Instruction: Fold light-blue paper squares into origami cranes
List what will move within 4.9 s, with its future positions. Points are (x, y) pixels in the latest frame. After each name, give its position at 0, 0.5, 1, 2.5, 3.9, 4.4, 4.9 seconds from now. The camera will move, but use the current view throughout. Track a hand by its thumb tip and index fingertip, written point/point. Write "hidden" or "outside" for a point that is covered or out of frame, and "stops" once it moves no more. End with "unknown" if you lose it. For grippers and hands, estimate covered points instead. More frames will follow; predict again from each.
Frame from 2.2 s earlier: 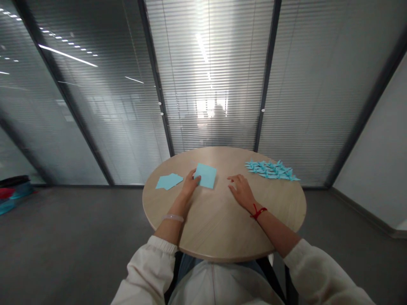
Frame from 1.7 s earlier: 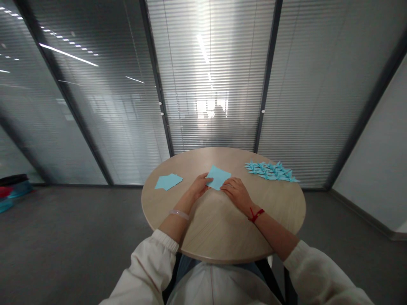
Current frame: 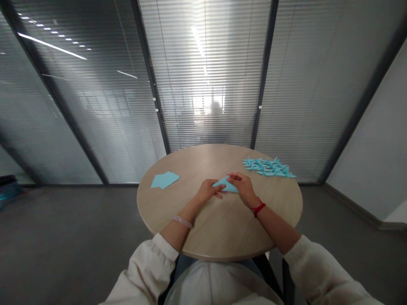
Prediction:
light-blue paper square: (226, 185) (226, 185) (226, 186) (219, 185) (212, 186) stops
left hand: (226, 187)/(225, 188) (226, 186)/(225, 189) (225, 188)/(224, 190) (216, 175)/(215, 175) (209, 171)/(210, 175) (208, 171)/(208, 172) (214, 176)/(212, 174)
right hand: (227, 179)/(227, 176) (227, 178)/(228, 177) (226, 180)/(227, 179) (225, 184)/(226, 184) (219, 188)/(217, 188) (216, 186)/(215, 185) (217, 185)/(216, 183)

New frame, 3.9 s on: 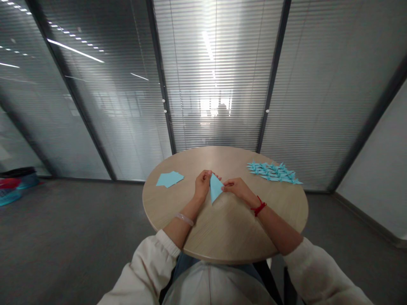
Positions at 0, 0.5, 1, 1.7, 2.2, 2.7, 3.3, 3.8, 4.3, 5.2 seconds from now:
light-blue paper square: (216, 187) (213, 187) (215, 185) (215, 185) (214, 188) (218, 182) (220, 179) (222, 175) (226, 172) (223, 175)
left hand: (213, 172)/(214, 176) (212, 172)/(212, 173) (218, 177)/(216, 175) (219, 177)/(217, 176) (212, 172)/(213, 176) (218, 176)/(216, 184) (221, 178)/(219, 188) (223, 180)/(223, 187) stops
right hand: (222, 189)/(220, 190) (219, 187)/(218, 186) (220, 186)/(219, 184) (219, 186)/(219, 188) (219, 187)/(220, 192) (223, 183)/(223, 187) (225, 180)/(224, 183) (228, 177)/(227, 180) (230, 175)/(229, 178) (227, 177)/(226, 181)

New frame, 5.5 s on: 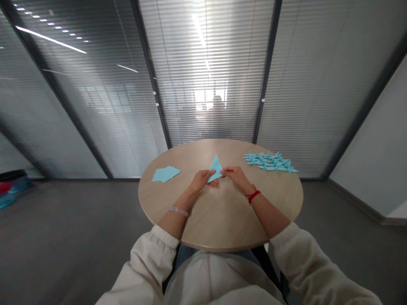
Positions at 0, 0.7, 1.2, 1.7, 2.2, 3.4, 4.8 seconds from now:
light-blue paper square: (216, 169) (213, 174) (210, 181) (209, 183) (209, 182) (216, 170) (222, 181)
left hand: (216, 171)/(218, 179) (213, 169)/(211, 178) (209, 166)/(208, 176) (207, 165)/(205, 175) (207, 163)/(205, 173) (214, 168)/(218, 174) (222, 178)/(222, 181)
right hand: (221, 172)/(221, 175) (217, 177)/(218, 180) (215, 180)/(216, 184) (214, 183)/(216, 187) (215, 180)/(216, 184) (220, 171)/(221, 173) (219, 171)/(219, 173)

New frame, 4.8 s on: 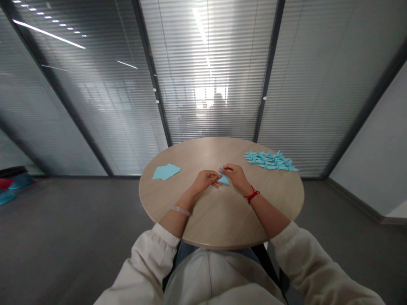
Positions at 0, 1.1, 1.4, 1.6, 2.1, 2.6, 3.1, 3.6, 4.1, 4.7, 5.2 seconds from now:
light-blue paper square: (223, 180) (217, 172) (217, 174) (218, 171) (217, 171) (220, 170) (228, 170) (224, 175) (220, 178) (218, 171) (217, 170)
left hand: (223, 177)/(223, 179) (215, 169)/(213, 169) (216, 170)/(214, 172) (216, 168)/(215, 173) (215, 167)/(214, 173) (216, 169)/(212, 176) (214, 167)/(212, 173) (221, 173)/(222, 175) (220, 173)/(218, 179) (220, 175)/(220, 164) (215, 166)/(216, 164)
right hand: (219, 170)/(220, 171) (223, 166)/(223, 167) (221, 169)/(220, 170) (222, 167)/(221, 169) (221, 168)/(221, 169) (223, 167)/(222, 167) (228, 163)/(228, 165) (223, 168)/(223, 169) (221, 170)/(219, 172) (220, 168)/(223, 172) (225, 168)/(225, 161)

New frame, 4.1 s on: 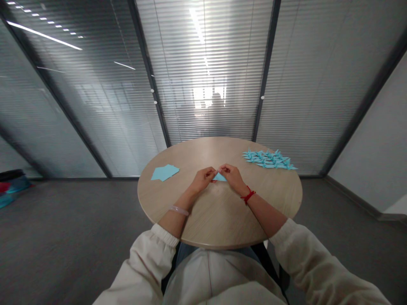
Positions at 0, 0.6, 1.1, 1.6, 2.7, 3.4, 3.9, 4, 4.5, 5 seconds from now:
light-blue paper square: (219, 177) (217, 170) (216, 170) (212, 170) (218, 171) (209, 173) (213, 176) (214, 177) (216, 177) (216, 173)
left hand: (219, 173)/(217, 178) (219, 175)/(219, 164) (214, 166)/(214, 164) (211, 164)/(213, 165) (216, 171)/(217, 168) (212, 170)/(209, 169) (216, 176)/(214, 173) (217, 179)/(216, 175) (215, 168)/(221, 178) (220, 181)/(218, 178)
right hand: (219, 170)/(218, 171) (219, 167)/(222, 172) (224, 167)/(224, 161) (216, 172)/(214, 173) (225, 164)/(222, 166) (225, 173)/(217, 163) (218, 180)/(215, 178) (218, 181)/(216, 180) (219, 173)/(223, 176) (218, 173)/(219, 168)

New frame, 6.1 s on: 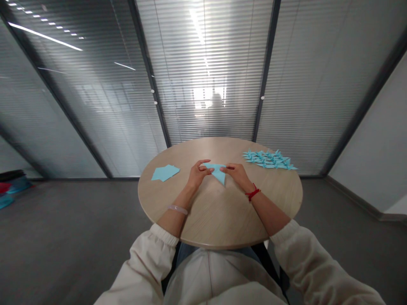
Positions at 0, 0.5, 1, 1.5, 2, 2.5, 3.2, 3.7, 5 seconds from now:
light-blue paper square: (218, 171) (215, 174) (210, 181) (213, 176) (215, 170) (219, 165) (222, 161) (227, 158) (217, 171)
left hand: (215, 170)/(210, 162) (213, 167)/(211, 168) (210, 163)/(204, 174) (213, 166)/(210, 175) (214, 167)/(213, 173) (216, 169)/(215, 173) (216, 168)/(215, 173) (215, 168)/(214, 176) (220, 173)/(216, 179)
right hand: (220, 169)/(223, 173) (218, 172)/(220, 175) (214, 184)/(218, 186) (215, 179)/(219, 181) (217, 174)/(220, 176) (220, 169)/(222, 171) (223, 164)/(225, 167) (229, 160)/(232, 165) (220, 169)/(221, 168)

